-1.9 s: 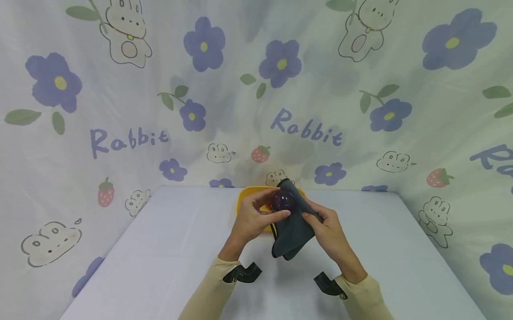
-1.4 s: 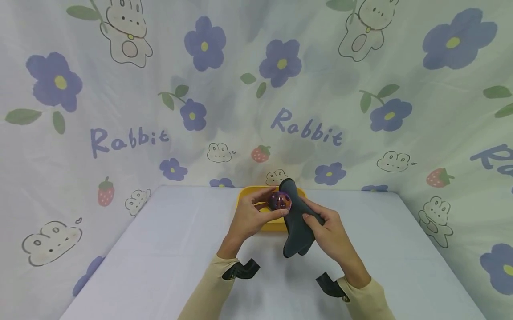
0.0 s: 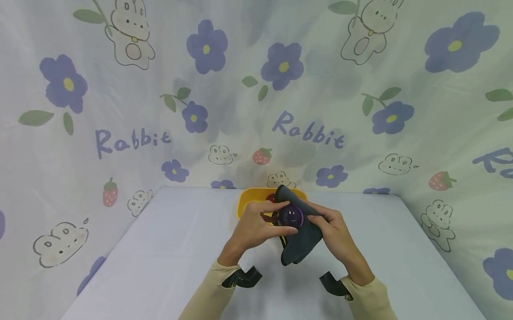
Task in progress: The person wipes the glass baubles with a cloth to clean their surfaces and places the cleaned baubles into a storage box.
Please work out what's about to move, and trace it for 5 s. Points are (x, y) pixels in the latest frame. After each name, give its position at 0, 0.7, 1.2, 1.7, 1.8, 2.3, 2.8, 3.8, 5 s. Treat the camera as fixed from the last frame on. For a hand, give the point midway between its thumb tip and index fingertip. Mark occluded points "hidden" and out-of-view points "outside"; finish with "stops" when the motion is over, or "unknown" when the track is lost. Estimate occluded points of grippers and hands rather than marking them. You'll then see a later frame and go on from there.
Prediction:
purple glass bauble: (291, 217) (285, 203) (283, 205) (283, 211) (284, 214) (294, 221) (288, 213) (281, 206) (294, 219)
dark gray cleaning cloth: (304, 230) (299, 228) (302, 226) (297, 215) (298, 216) (308, 230) (301, 230) (300, 222) (309, 234)
left hand: (284, 218) (279, 204) (277, 207) (283, 217) (284, 222) (289, 223) (283, 214) (279, 209) (291, 223)
right hand: (298, 209) (297, 209) (297, 209) (288, 213) (288, 213) (296, 211) (296, 210) (293, 211) (298, 210)

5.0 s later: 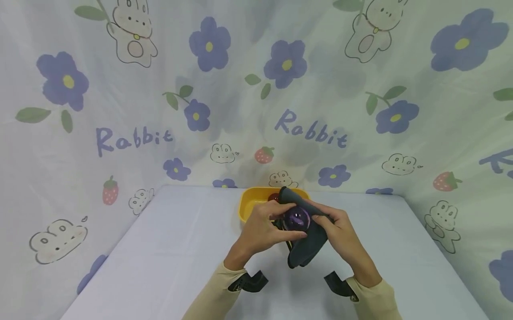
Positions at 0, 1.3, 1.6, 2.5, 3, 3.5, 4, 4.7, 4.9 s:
purple glass bauble: (297, 219) (289, 210) (291, 218) (291, 210) (286, 204) (289, 210) (295, 221) (290, 210) (286, 206)
dark gray cleaning cloth: (312, 234) (307, 220) (303, 218) (304, 234) (304, 229) (307, 223) (311, 229) (305, 232) (304, 231)
left hand: (294, 223) (287, 212) (293, 223) (287, 212) (281, 202) (288, 213) (295, 225) (285, 211) (283, 208)

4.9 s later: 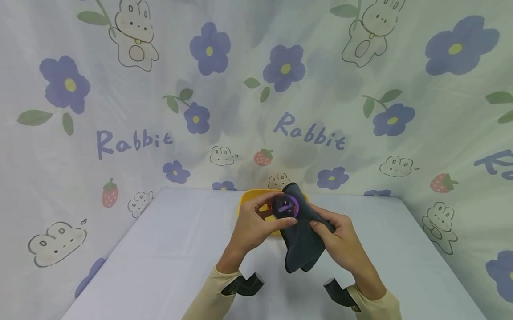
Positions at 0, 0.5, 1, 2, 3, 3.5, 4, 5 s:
purple glass bauble: (285, 207) (286, 208) (294, 221) (287, 207) (290, 214) (295, 220) (294, 216) (287, 208)
left hand: (283, 208) (283, 211) (294, 225) (283, 208) (290, 218) (293, 222) (288, 217) (282, 209)

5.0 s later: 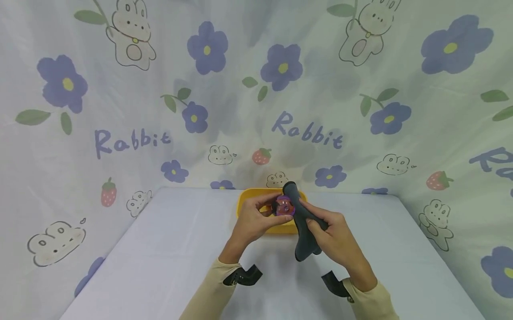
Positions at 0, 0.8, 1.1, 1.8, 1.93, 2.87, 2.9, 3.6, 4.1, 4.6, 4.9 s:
purple glass bauble: (285, 206) (291, 217) (293, 218) (287, 206) (285, 204) (289, 211) (289, 212) (295, 218) (290, 212) (285, 205) (287, 207)
dark gray cleaning cloth: (304, 223) (307, 226) (308, 231) (302, 231) (301, 231) (306, 223) (306, 223) (311, 232) (305, 232) (304, 229) (307, 228)
left hand: (280, 207) (287, 219) (287, 218) (281, 206) (280, 203) (286, 214) (287, 215) (291, 220) (285, 212) (280, 206) (282, 209)

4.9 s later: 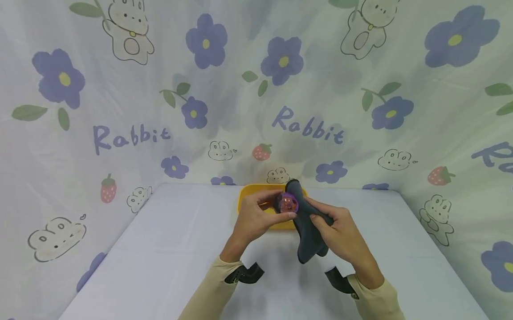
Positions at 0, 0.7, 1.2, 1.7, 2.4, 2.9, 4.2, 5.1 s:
purple glass bauble: (287, 204) (294, 213) (293, 209) (287, 201) (290, 209) (295, 218) (287, 201) (291, 212)
left hand: (282, 205) (291, 215) (287, 209) (281, 199) (285, 213) (292, 223) (281, 199) (290, 216)

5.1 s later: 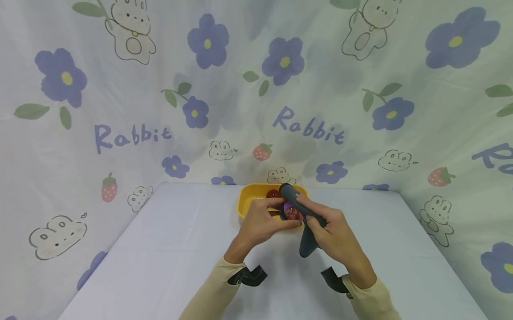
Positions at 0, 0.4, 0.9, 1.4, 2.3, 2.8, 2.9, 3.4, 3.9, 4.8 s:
purple glass bauble: (292, 212) (295, 216) (297, 217) (296, 211) (288, 201) (289, 206) (289, 208) (296, 215) (298, 215) (290, 204)
dark gray cleaning cloth: (308, 220) (310, 224) (313, 230) (310, 231) (307, 220) (306, 215) (305, 215) (310, 219) (314, 229) (305, 230)
left hand: (290, 216) (294, 219) (293, 219) (290, 211) (283, 200) (288, 207) (289, 210) (296, 219) (294, 216) (284, 204)

